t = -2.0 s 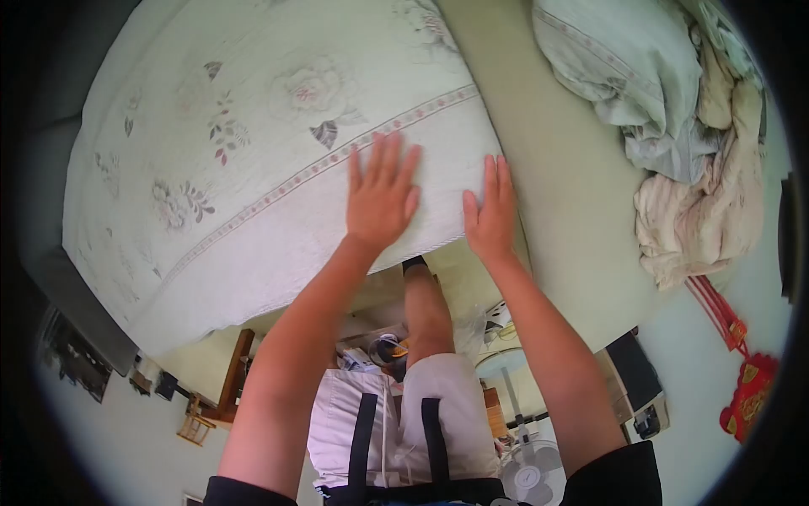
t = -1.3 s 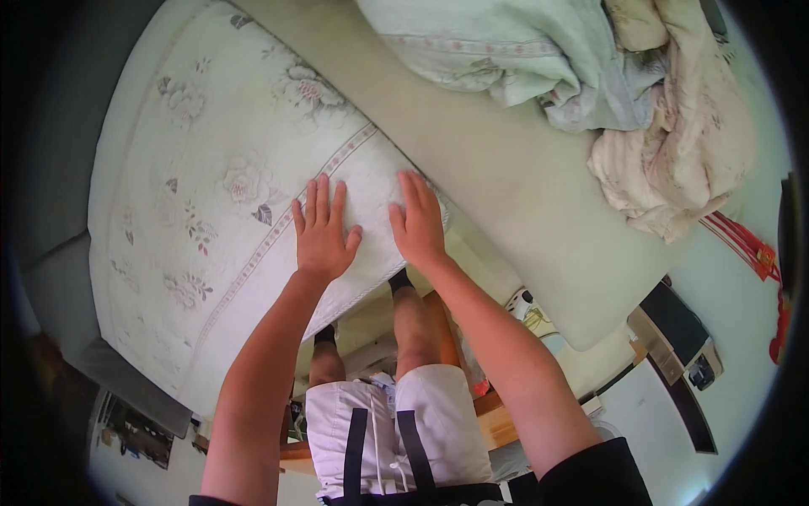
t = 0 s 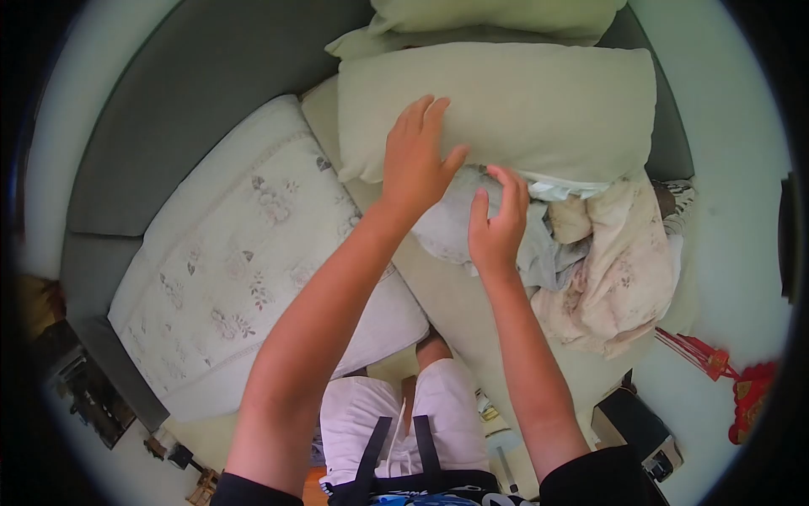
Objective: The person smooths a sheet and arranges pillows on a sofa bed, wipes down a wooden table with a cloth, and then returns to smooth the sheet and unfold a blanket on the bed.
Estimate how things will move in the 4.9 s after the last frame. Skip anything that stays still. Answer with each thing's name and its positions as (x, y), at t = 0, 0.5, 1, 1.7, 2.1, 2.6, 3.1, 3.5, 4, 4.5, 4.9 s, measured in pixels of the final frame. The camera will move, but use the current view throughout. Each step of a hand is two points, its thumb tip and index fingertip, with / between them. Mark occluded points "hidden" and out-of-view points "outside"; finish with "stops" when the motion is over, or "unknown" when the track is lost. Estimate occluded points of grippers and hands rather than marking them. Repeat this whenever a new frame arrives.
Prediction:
long beige pillow: (499, 111) (514, 134) (506, 202) (265, 381) (192, 437) (197, 464) (183, 473) (173, 475) (143, 450) (117, 394) (123, 369)
left hand: (459, 145)/(445, 101) (462, 238)/(469, 198) (466, 208)/(451, 177) (265, 416)/(241, 406) (200, 465)/(189, 466) (199, 498)/(193, 500) (192, 505)/outside (178, 501)/(178, 502) (147, 473)/(148, 476) (116, 414)/(116, 417) (130, 400)/(134, 402)
right hand: (481, 192)/(491, 167) (505, 187)/(511, 156) (492, 239)/(509, 228) (284, 411)/(286, 418) (208, 457)/(198, 462) (197, 461)/(186, 459) (178, 479)/(172, 483) (163, 480)/(157, 483) (135, 451)/(130, 452) (105, 395)/(102, 393) (129, 392)/(118, 380)

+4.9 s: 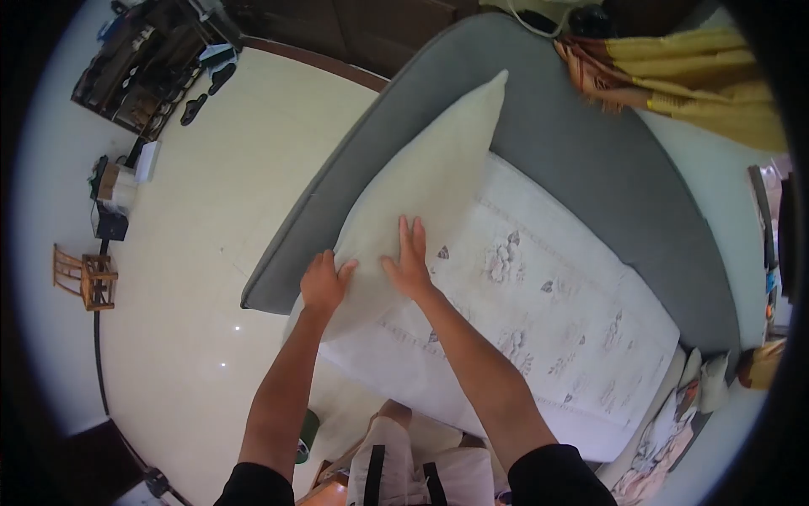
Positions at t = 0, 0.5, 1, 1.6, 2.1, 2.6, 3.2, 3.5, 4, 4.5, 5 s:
long beige pillow: (402, 209) (411, 208) (410, 230) stops
left hand: (351, 260)/(333, 260) (362, 285)/(352, 265) (594, 446)/(610, 419) (643, 497)/(666, 475) (639, 503)/(665, 485) (660, 495)/(677, 483) (676, 479)/(688, 468) (686, 458)/(698, 448) (681, 415)/(689, 404) (682, 398)/(680, 388) (686, 399)/(685, 395)
right hand: (382, 258)/(404, 217) (414, 335)/(424, 305) (610, 446)/(628, 424) unknown

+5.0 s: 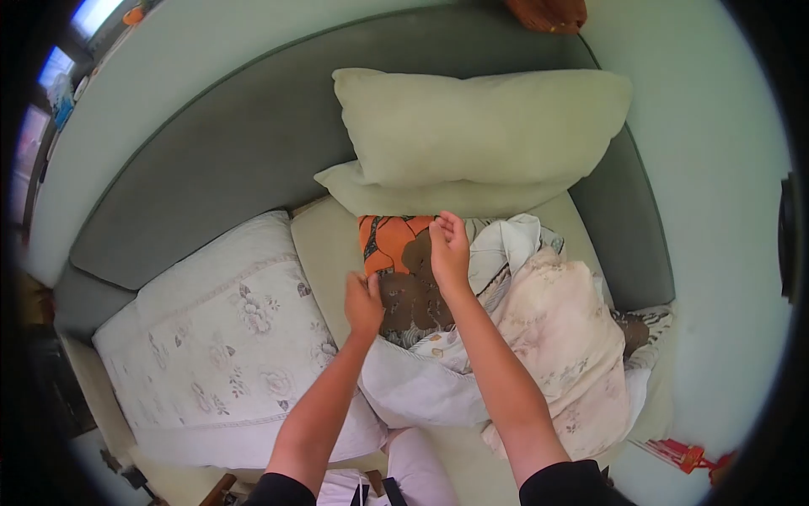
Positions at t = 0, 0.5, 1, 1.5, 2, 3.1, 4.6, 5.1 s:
long pale green pillow: (480, 126) (477, 129) (481, 142) (477, 182) (482, 233) (279, 347) (151, 410) (144, 410)
left hand: (376, 277)/(364, 274) (430, 205)/(430, 171) (412, 215)/(412, 180) (404, 200)/(398, 160) (414, 316)/(407, 301) (318, 443)/(317, 442) (171, 430)/(184, 434) (143, 431)/(133, 421)
right hand: (431, 222)/(441, 213) (448, 181)/(438, 188) (439, 189)/(444, 170) (464, 258)/(470, 257) (466, 302)/(476, 286) (309, 403)/(318, 410) (161, 419)/(161, 408) (165, 435)/(154, 421)

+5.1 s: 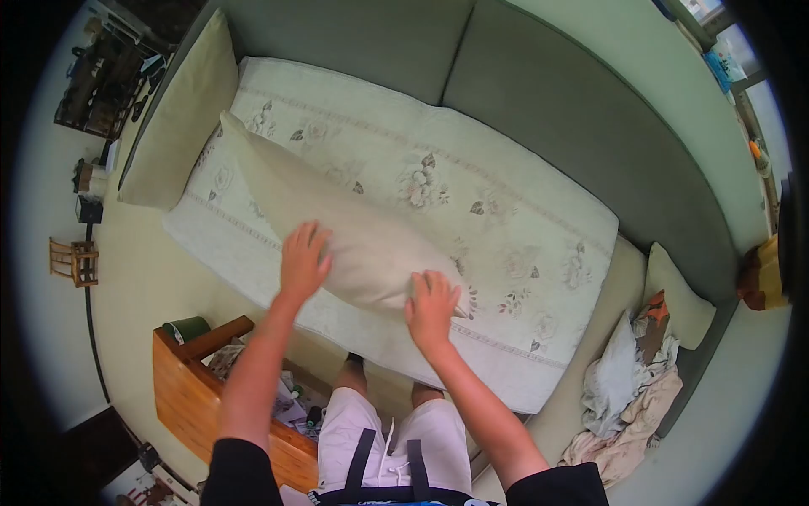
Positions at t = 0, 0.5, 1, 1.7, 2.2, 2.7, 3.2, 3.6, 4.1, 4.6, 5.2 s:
long pale green pillow: (348, 228) (333, 226) (304, 191) (338, 73) stops
left hand: (329, 258)/(327, 232) (312, 230)/(302, 214) (284, 170)/(271, 165) (296, 136)/(289, 118) (323, 174)/(324, 144) (407, 287)/(424, 255) (426, 305)/(436, 285) (355, 268)/(363, 248) (303, 338)/(313, 331) (329, 344)/(333, 336) (341, 349)/(349, 340)
right hand: (404, 303)/(414, 275) (354, 274)/(373, 264) (334, 223)/(349, 213) (325, 139)/(341, 115) (343, 197)/(367, 176) (432, 320)/(461, 308) (471, 325)/(486, 306) (382, 256)/(390, 232) (339, 343)/(329, 329) (354, 346)/(350, 336) (390, 357)/(385, 341)

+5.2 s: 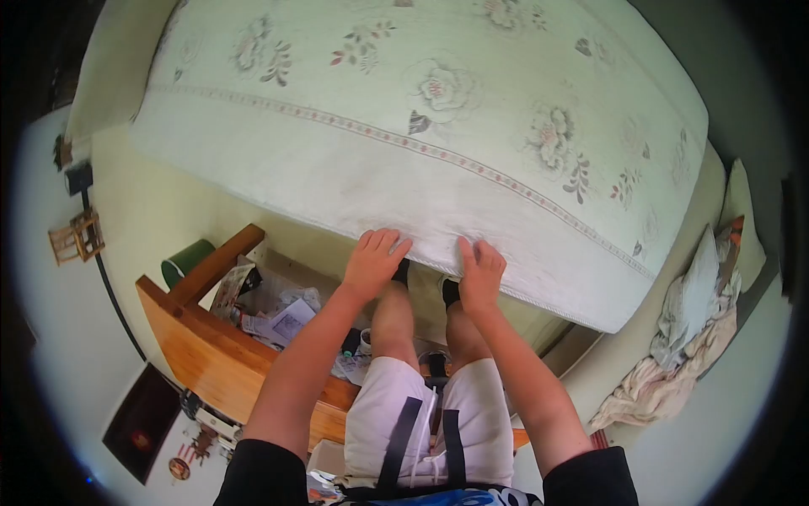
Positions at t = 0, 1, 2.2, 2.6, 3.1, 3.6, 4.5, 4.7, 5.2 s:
left hand: (394, 258)/(406, 242) (543, 268)/(562, 245) (603, 270)/(625, 262) (624, 191)/(637, 166) (664, 180)/(674, 169) (619, 266)/(631, 252) (582, 177)/(592, 152) (583, 214)/(592, 187) unknown
right hand: (469, 263)/(463, 238) (577, 268)/(599, 249) (622, 318)/(637, 321) (659, 249)/(676, 246) (679, 183)/(690, 173) (631, 269)/(641, 245) (625, 188)/(641, 169) (589, 221)/(604, 193) (598, 244)/(603, 217)

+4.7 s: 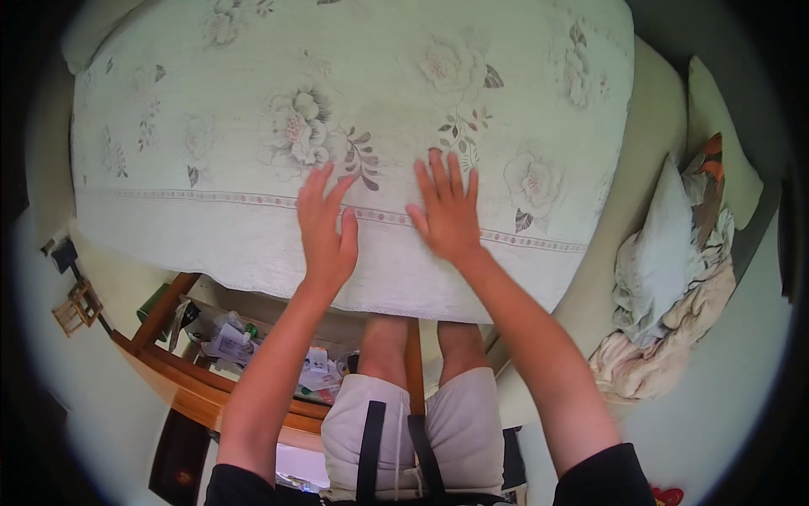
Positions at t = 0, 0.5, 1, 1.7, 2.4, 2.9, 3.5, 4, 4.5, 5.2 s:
right hand: (410, 205)/(419, 162) (428, 233)/(426, 195) (469, 274)/(466, 241) (516, 232)/(528, 194) (461, 195)/(482, 164) (326, 77)/(340, 39) (284, 305)/(257, 279) (345, 232)/(331, 195) (396, 296)/(377, 269) (240, 198)/(229, 161)

